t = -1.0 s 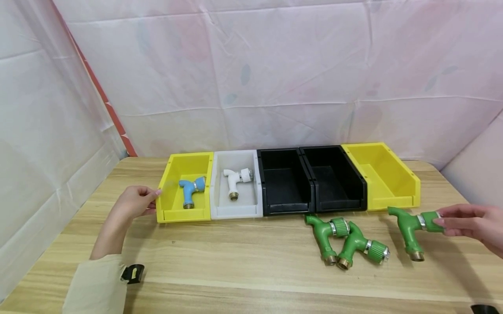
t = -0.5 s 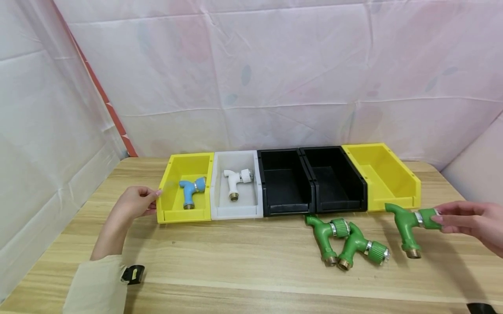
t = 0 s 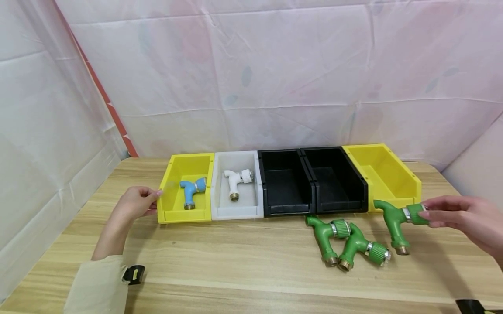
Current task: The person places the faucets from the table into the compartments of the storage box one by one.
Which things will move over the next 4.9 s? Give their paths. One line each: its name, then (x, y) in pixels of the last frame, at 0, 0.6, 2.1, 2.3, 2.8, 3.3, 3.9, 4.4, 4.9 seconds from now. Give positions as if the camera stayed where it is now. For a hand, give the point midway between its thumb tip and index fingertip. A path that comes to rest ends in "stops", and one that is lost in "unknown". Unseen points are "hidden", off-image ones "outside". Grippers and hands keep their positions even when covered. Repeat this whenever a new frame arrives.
green faucet: (395, 220) (378, 214) (337, 207) (334, 206) (327, 206) (319, 207) (310, 207) (301, 209) (297, 207)
right hand: (430, 213) (416, 205) (368, 194) (366, 194) (359, 193) (350, 195) (339, 196) (327, 197) (322, 195)

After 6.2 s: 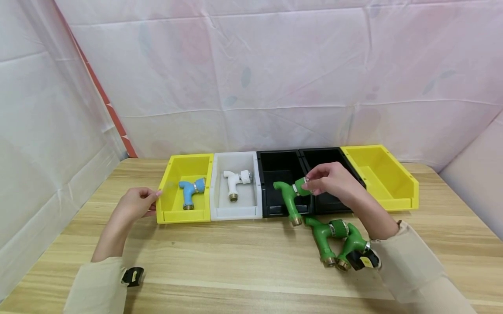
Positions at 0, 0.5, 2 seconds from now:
green faucet: (288, 195) (287, 192) (280, 181)
right hand: (314, 185) (311, 180) (303, 169)

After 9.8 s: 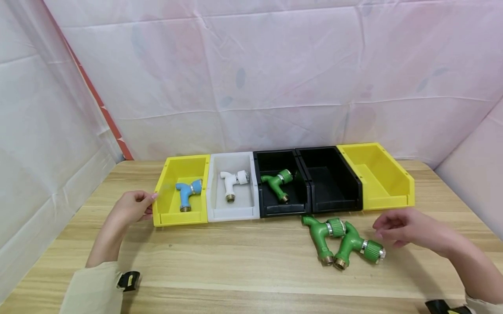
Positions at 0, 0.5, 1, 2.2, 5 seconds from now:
right hand: (389, 236) (391, 249) (392, 255) (391, 231) unknown

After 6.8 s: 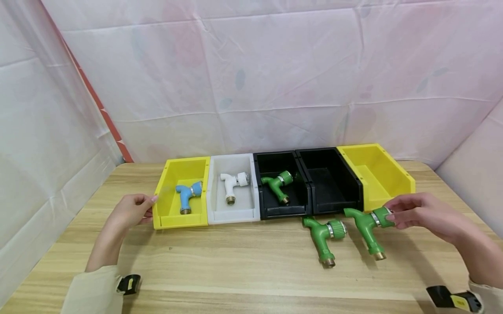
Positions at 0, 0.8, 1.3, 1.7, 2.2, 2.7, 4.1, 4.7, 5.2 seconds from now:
green faucet: (365, 226) (362, 212) (358, 202) (350, 195) (343, 186) (336, 182) (325, 174) (321, 177) (319, 182)
right hand: (400, 215) (398, 200) (392, 190) (384, 182) (376, 174) (366, 170) (352, 163) (344, 165) (337, 171)

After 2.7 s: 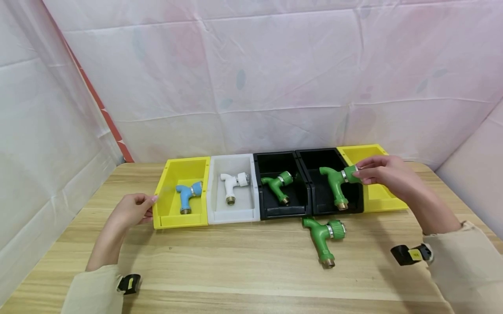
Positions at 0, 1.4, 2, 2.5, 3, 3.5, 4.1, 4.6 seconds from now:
green faucet: (336, 182) (325, 175) (321, 177) (319, 183) stops
right hand: (366, 170) (352, 163) (344, 165) (337, 172) (335, 173) (337, 172) (343, 172) (344, 173)

